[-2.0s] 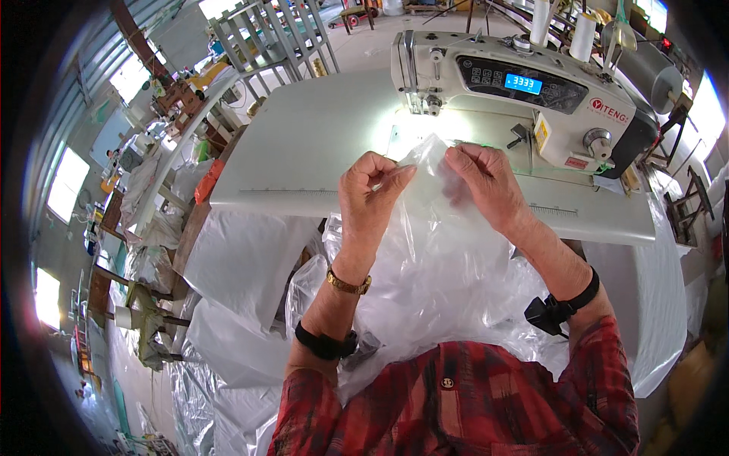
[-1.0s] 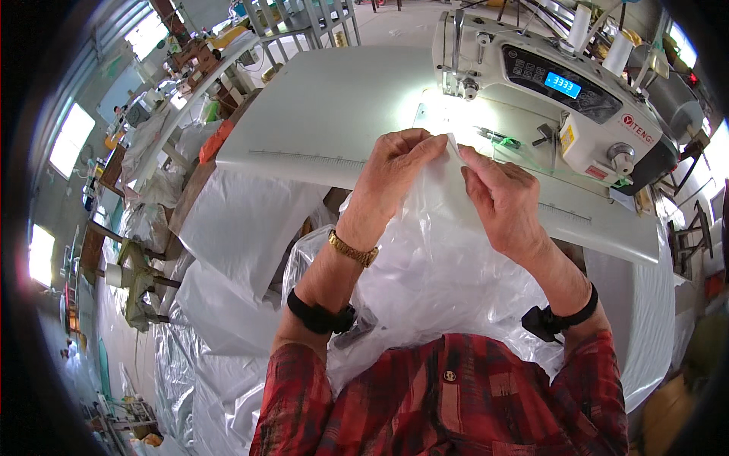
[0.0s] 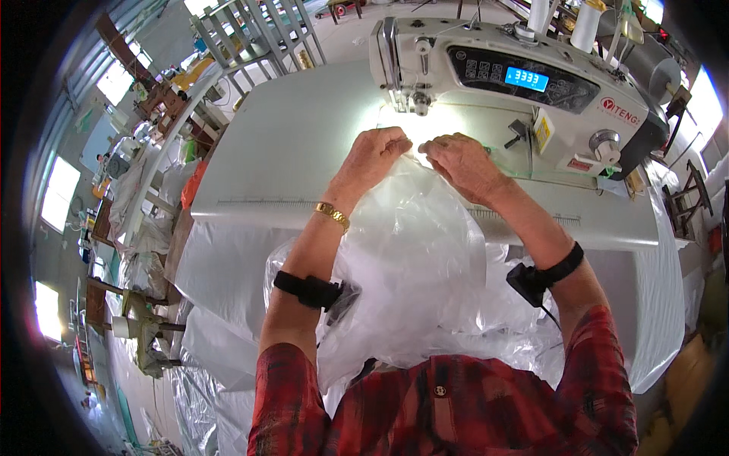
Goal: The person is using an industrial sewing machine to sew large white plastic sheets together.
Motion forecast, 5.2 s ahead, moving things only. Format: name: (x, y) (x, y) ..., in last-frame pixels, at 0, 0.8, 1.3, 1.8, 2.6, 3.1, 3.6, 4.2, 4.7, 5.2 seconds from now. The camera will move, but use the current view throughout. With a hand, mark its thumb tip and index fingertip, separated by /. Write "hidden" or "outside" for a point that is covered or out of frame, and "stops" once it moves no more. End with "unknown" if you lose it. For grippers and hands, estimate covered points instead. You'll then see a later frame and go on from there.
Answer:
clear plastic sheet: (410, 256) (413, 262) (397, 267) (388, 260) (397, 254) (384, 252) (376, 271) (354, 295) (350, 287) (342, 297)
white woven plastic sheet: (439, 291) (441, 282) (436, 287) (430, 279) (436, 274) (430, 268) (438, 282) stops
left hand: (410, 144)/(398, 148) (421, 187)/(411, 169) (411, 194)/(407, 158) (404, 190)/(402, 156) (408, 174)/(394, 145) (366, 297)/(344, 221) (288, 404)/(281, 391) (278, 354)/(281, 332) (345, 390)/(348, 387) (218, 404)/(217, 402)
right hand: (433, 161)/(429, 152) (423, 168)/(420, 163) (417, 160)/(415, 155) (416, 160)/(418, 153) (419, 164)/(425, 159) (422, 152)/(420, 136) (447, 192)/(435, 174) (403, 328)/(404, 310) (394, 304)/(399, 282) (401, 363)/(385, 347)

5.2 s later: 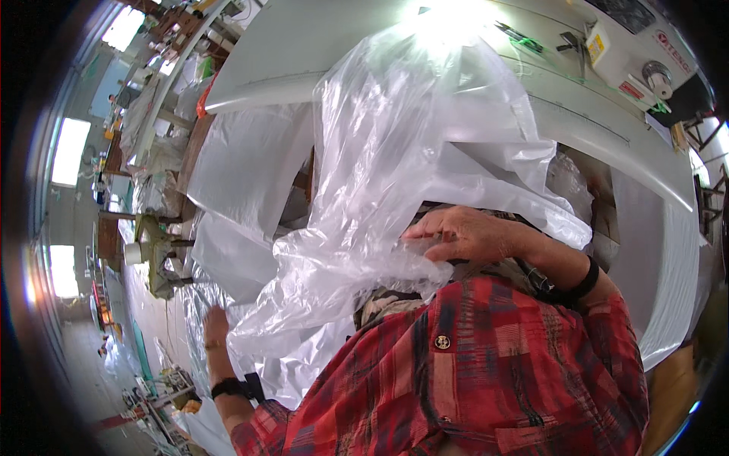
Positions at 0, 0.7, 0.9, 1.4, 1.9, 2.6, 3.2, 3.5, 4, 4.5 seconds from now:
clear plastic sheet: (364, 188) (367, 159) (369, 155) (375, 155) (381, 153) (395, 135) (393, 142) (397, 147) (388, 150) (376, 164)
white woven plastic sheet: (484, 165) (484, 165) (484, 165) (484, 165) (484, 165) (478, 155) (489, 187) (494, 177) (482, 200) (461, 200)
left hand: (221, 315)/(221, 313) (391, 213)/(394, 187) (376, 198)/(384, 198) (372, 187)/(361, 180) (379, 205)/(385, 205) (389, 204)/(399, 199) (417, 216)/(426, 215) (426, 221)/(435, 220) (440, 214)/(442, 215) (434, 226)/(432, 225)
right hand: (429, 259)/(411, 239) (413, 287)/(409, 277) (424, 192)/(425, 206) (401, 212)/(401, 221) (514, 152)/(512, 142) (525, 135)/(543, 121) (507, 234)/(506, 213) (548, 219)/(561, 193) (511, 247)/(519, 236) (434, 287)/(447, 275)

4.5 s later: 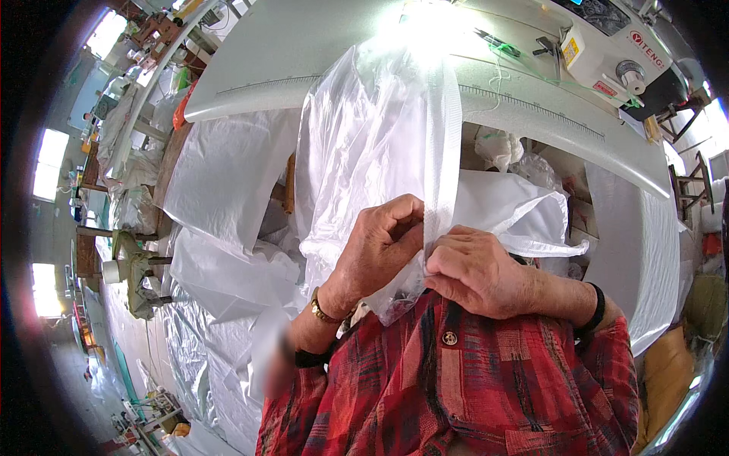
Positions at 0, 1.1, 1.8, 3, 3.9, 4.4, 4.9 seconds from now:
clear plastic sheet: (364, 165) (290, 134) (322, 133) (324, 142) (363, 81) (348, 69) (363, 96)
white woven plastic sheet: (456, 194) (344, 193) (384, 169) (381, 161) (426, 98) (432, 109) (430, 103)
left hand: (423, 226)/(421, 225) (333, 225)/(342, 214) (355, 228)/(356, 218) (372, 240)/(373, 211) (406, 151)/(413, 140) (419, 60)/(419, 57) (418, 223)/(420, 212)
right hand: (429, 285)/(441, 272) (312, 231)/(301, 213) (486, 152)/(495, 135) (420, 69)/(422, 50) (416, 76)/(430, 57) (432, 67)/(429, 54) (433, 52)/(453, 28)

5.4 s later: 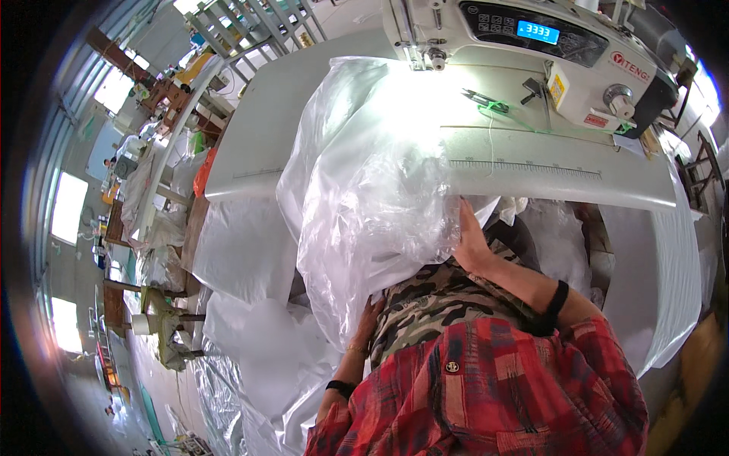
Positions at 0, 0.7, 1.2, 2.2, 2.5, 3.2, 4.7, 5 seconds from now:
clear plastic sheet: (364, 194) (314, 192) (307, 188) (318, 206) (312, 211) (244, 243) (325, 246) (330, 252)
white woven plastic sheet: (393, 222) (397, 260) (342, 270) (380, 280) stops
left hand: (379, 300)/(372, 292) (332, 285)/(325, 267) (295, 321)/(288, 299) (300, 275)/(298, 263) (218, 268)/(218, 253) (157, 365)/(140, 353) (359, 300)/(359, 301) (376, 322)/(375, 319)
right hand: (444, 223)/(446, 201) (491, 289)/(463, 267) (403, 289)/(397, 286) (446, 241)/(453, 234) (409, 288)/(404, 279) (387, 176)/(346, 175) (386, 355)/(357, 333) (426, 298)/(425, 294)

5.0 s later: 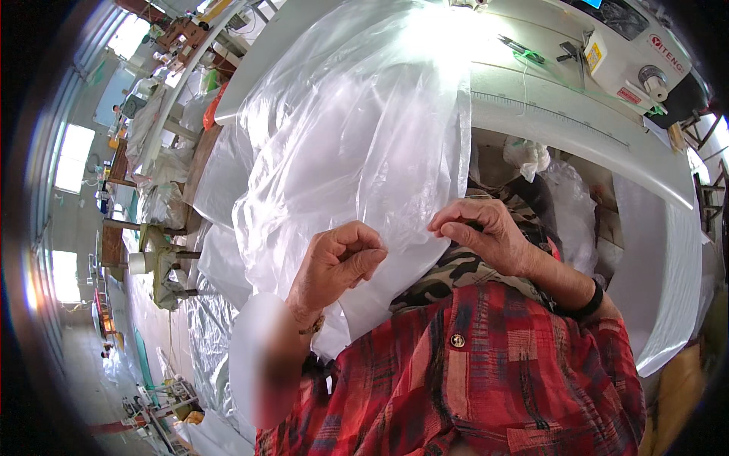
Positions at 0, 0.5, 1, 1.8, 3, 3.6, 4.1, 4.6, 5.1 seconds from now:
clear plastic sheet: (342, 165) (344, 179) (340, 181) (354, 167) (350, 202) (341, 184) (345, 170) (359, 112) (364, 85)
white woven plastic sheet: (393, 199) (393, 199) (393, 199) (393, 199) (402, 222) (388, 209) (391, 191) (398, 146) (408, 115)
left hand: (383, 249)/(381, 247) (369, 303)/(379, 279) (293, 306)/(294, 296) (401, 247)/(401, 243) (434, 265)/(436, 261) (391, 265)/(396, 236) (419, 261)/(424, 243) (413, 248)/(421, 233) (420, 177)/(428, 167)
right hand: (441, 231)/(439, 227) (409, 261)/(398, 243) (412, 266)/(418, 259) (461, 194)/(480, 167) (439, 308)/(442, 294) (438, 196)/(440, 186) (468, 97)/(471, 95) (449, 73)/(462, 64) (448, 77)/(460, 67)

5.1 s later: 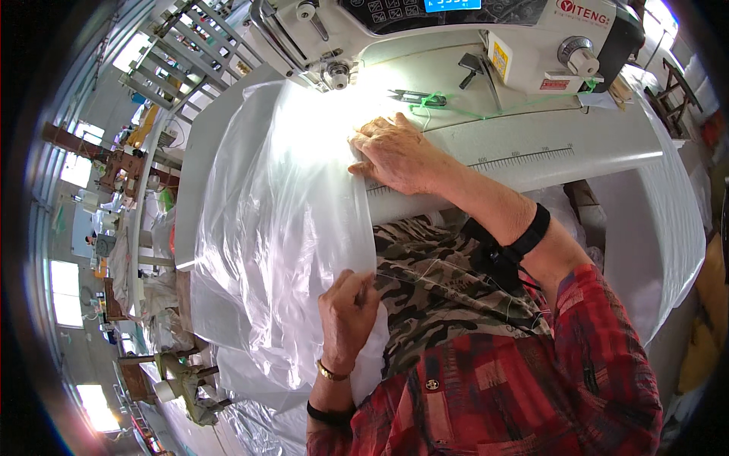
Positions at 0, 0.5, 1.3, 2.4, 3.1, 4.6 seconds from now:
clear plastic sheet: (279, 222) (270, 200) (277, 253) (262, 254) (280, 281) (283, 292)
white woven plastic sheet: (330, 234) (338, 240) (378, 246) (319, 260) (334, 263) (334, 284)
left hand: (365, 287)/(369, 275) (349, 190)/(350, 181) (430, 353)/(436, 332) (347, 355)/(342, 344) (390, 329)/(386, 311) (314, 331)/(314, 333)
right hand: (354, 169)/(364, 147) (362, 164)/(362, 149) (368, 143)/(369, 116) (385, 253)/(385, 247) (399, 262)/(398, 245) (368, 296)/(372, 304)

